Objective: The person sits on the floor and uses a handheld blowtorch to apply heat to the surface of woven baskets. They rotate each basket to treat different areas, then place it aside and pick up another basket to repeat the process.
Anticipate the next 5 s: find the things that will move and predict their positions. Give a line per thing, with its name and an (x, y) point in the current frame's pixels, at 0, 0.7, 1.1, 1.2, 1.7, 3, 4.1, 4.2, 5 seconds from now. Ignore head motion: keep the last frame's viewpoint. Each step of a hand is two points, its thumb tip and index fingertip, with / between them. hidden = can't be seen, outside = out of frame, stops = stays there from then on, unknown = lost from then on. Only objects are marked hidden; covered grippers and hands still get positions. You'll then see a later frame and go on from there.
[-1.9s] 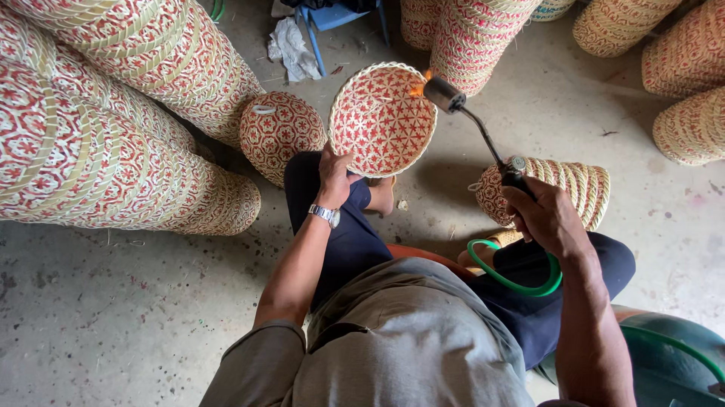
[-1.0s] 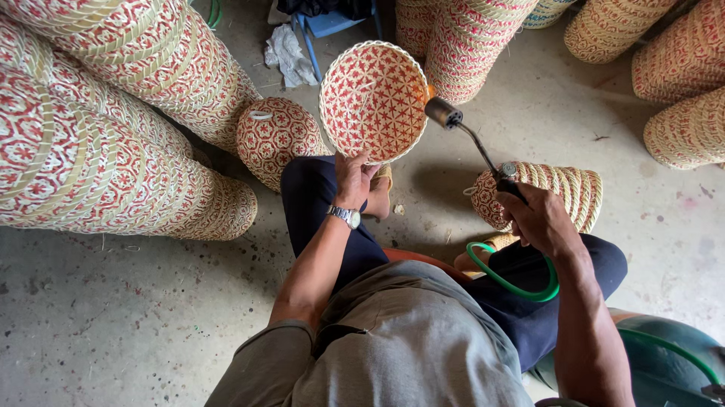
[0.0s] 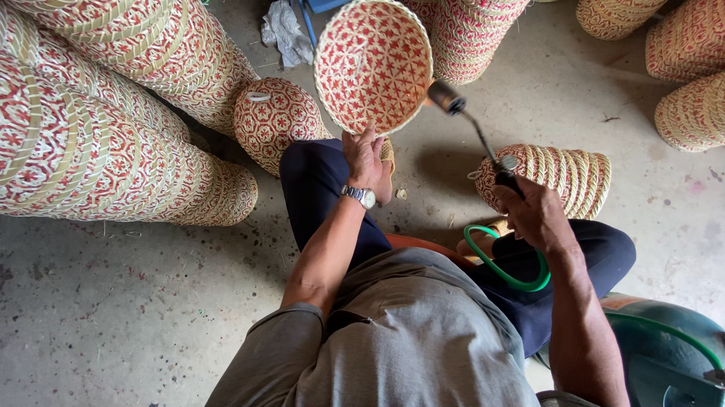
gas blowtorch with green hose: (487, 147) (467, 132) (555, 115) (546, 117) (531, 118) (507, 151) (516, 143) (513, 139) (503, 153)
red-patterned woven dome basket: (373, 68) (421, 101) (444, 128) (454, 138) (448, 126) (356, 79) (360, 72) (363, 77) (373, 86)
left hand: (371, 125)/(359, 120) (389, 146)/(383, 134) (393, 157)/(396, 151) (399, 157)/(399, 151) (427, 188)/(421, 189) (281, 87)/(298, 74) (291, 68)/(301, 77) (300, 71)/(308, 83) (323, 94)/(328, 92)
right hand: (498, 191)/(497, 200) (481, 181)/(483, 188) (518, 161)/(531, 173) (510, 163)/(522, 173) (519, 161)/(516, 172) (530, 200)/(534, 221) (537, 192)/(537, 213) (538, 186)/(539, 209) (523, 199)/(528, 222)

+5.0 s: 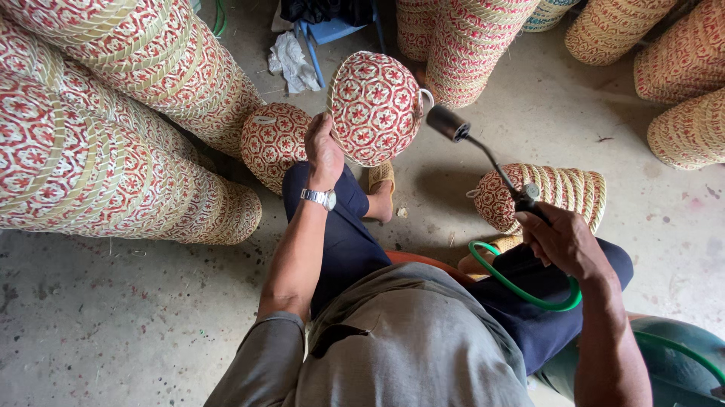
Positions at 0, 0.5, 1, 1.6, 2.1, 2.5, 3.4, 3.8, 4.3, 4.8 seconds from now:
gas blowtorch with green hose: (498, 170) (473, 175) (470, 175) (502, 174) (516, 170) (482, 161) (529, 164) (541, 163) (620, 160) (673, 179)
red-patterned woven dome basket: (374, 107) (376, 111) (370, 100) (367, 89) (368, 95) (408, 106) (274, 125) (278, 135) (289, 125) (304, 127)
left hand: (327, 115)/(332, 113) (342, 124)/(347, 118) (320, 126)/(330, 117) (302, 104)/(314, 90) (301, 105)/(316, 93) (361, 110)/(370, 108) (245, 162)/(248, 147) (256, 153)/(230, 159) (308, 140)/(260, 121) (492, 205)/(496, 185)
right hand: (520, 214)/(526, 236) (497, 220)/(500, 229) (502, 219)/(508, 234) (528, 211)/(533, 232) (544, 211)/(548, 235) (519, 199)/(528, 216) (544, 209)/(544, 226) (553, 212)/(551, 234) (617, 206)/(605, 222) (642, 219)/(637, 215)

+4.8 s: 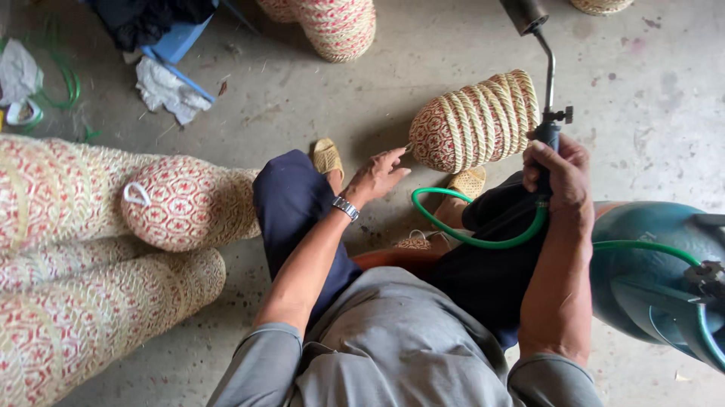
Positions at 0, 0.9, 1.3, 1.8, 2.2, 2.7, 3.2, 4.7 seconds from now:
gas blowtorch with green hose: (549, 88) (601, 68) (594, 55) (585, 53) (575, 54) (560, 67) (524, 92) (392, 166)
nested stack of woven baskets: (478, 122) (480, 112) (437, 100) (397, 111) (401, 120) (390, 154) (381, 192) (381, 192)
red-patterned woven dome basket: hidden hidden hidden hidden hidden hidden (328, 134) (222, 117)
red-patterned woven dome basket: (429, 138) (428, 118) (435, 148) (444, 96) (443, 84) (429, 106) stops
left hand: (406, 172)/(403, 148) (456, 152)/(478, 109) (441, 148)/(421, 109) (362, 108)/(348, 107) (376, 126)/(363, 127) (371, 146)/(358, 153) (349, 146)/(335, 151) (138, 150)/(159, 126)
right hand: (535, 143)/(532, 137) (557, 123)/(553, 120) (555, 111)/(554, 108) (552, 108)/(551, 106) (544, 109)/(545, 105) (532, 121)/(534, 118) (513, 134)/(515, 143) (436, 216)/(450, 227)

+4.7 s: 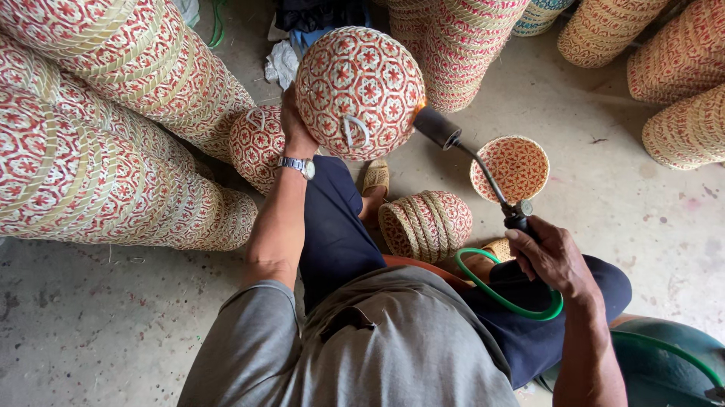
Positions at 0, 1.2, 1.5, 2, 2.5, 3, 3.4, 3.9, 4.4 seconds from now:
gas blowtorch with green hose: (489, 179) (491, 173) (487, 173) (494, 161) (477, 169) (487, 166) (467, 185) (490, 182) (523, 162)
red-patterned woven dome basket: (359, 93) (366, 74) (364, 78) (378, 110) (390, 108) (392, 109) (382, 102) (377, 98) (384, 94)
left hand: (289, 87)/(311, 78) (297, 87)/(316, 84) (303, 76)/(317, 95) (336, 93)/(338, 116) (356, 109)/(363, 116) (365, 123)/(370, 113) (348, 116)/(355, 109) (327, 112)/(339, 104) (331, 96)/(337, 92)
right hand: (511, 232)/(517, 249) (508, 225)/(512, 242) (506, 226)/(511, 244) (510, 207)/(515, 224) (499, 212)/(501, 220) (496, 217)/(499, 222) (491, 230)/(490, 234) (506, 226)/(509, 243) (538, 215)/(540, 231)

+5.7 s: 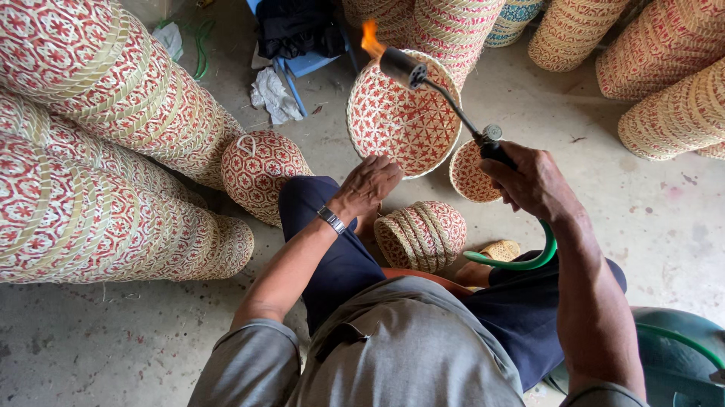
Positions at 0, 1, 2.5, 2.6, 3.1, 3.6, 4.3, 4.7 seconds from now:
gas blowtorch with green hose: (461, 115) (519, 117) (437, 177) (439, 180) (444, 178) (421, 178) (469, 175) (478, 170)
red-patterned woven dome basket: (403, 115) (435, 149) (404, 127) (398, 122) (368, 106) (381, 109) (363, 100) (376, 103)
left hand: (388, 178)/(393, 176) (450, 218)/(451, 186) (379, 171)/(371, 155) (376, 168)/(367, 153) (354, 154)/(343, 142) (366, 159)/(356, 148) (348, 143)/(333, 133) (341, 133)/(335, 127)
right hand: (490, 164)/(494, 173) (488, 167)/(500, 174) (461, 215)/(468, 218) (460, 214)/(468, 216) (465, 225)/(470, 228) (444, 211)/(452, 212) (482, 219)/(487, 231) (495, 210)/(500, 227)

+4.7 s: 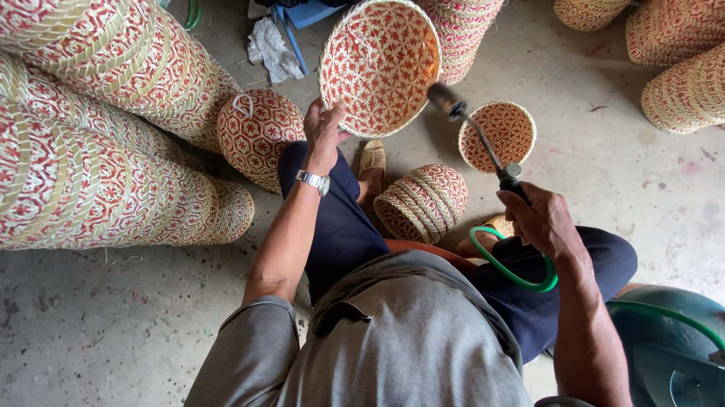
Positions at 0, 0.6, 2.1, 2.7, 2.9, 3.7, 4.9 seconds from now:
gas blowtorch with green hose: (488, 147) (483, 128) (471, 154) (547, 152) (545, 123) (531, 105) (540, 132)
red-patterned woven dome basket: (379, 69) (403, 104) (387, 128) (395, 103) (410, 114) (449, 125) (344, 62)
left hand: (341, 103)/(335, 95) (356, 98)/(358, 102) (358, 109)/(345, 90) (361, 136)/(370, 139) (392, 157)/(403, 160) (426, 189)/(430, 188) (285, 93)/(289, 76)
right hand: (504, 192)/(507, 209) (503, 176)/(504, 192) (501, 205)/(503, 214) (555, 202)/(549, 217) (519, 179)/(527, 188) (512, 156)/(518, 168) (544, 184)/(541, 201)

